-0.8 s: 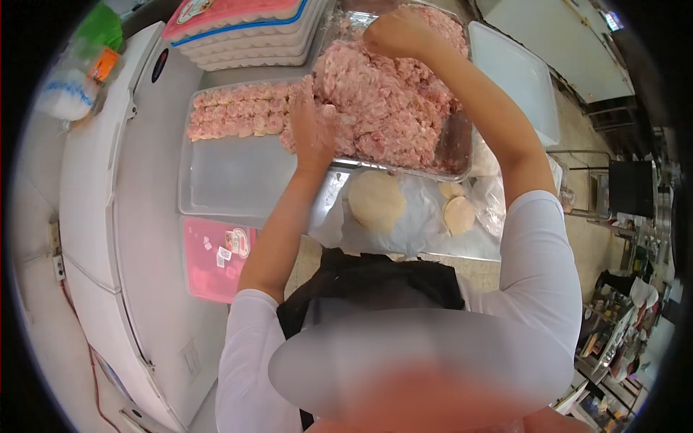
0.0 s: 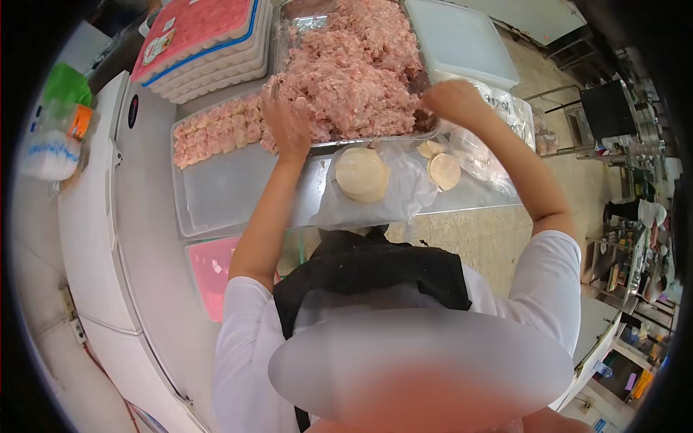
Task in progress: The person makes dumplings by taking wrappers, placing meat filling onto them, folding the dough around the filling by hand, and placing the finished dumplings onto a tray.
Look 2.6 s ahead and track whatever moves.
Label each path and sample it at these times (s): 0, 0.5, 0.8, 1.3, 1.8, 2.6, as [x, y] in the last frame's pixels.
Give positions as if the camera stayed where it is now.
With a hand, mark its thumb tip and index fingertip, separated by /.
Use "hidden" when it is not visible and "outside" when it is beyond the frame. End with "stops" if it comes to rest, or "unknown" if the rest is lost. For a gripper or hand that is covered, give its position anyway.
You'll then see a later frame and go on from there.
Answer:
metal filling spatula: [418, 104] [408, 84] [377, 27] [368, 29] [360, 32] [338, 64]
pink ground meat filling: [355, 74] [354, 74] [345, 74] [344, 81] [345, 78] [335, 79]
right hand: [433, 103]/[438, 102] [418, 92]/[422, 91] [415, 10]/[425, 12] [350, 58]/[352, 57] [366, 25]/[374, 20] [360, 56]/[361, 56]

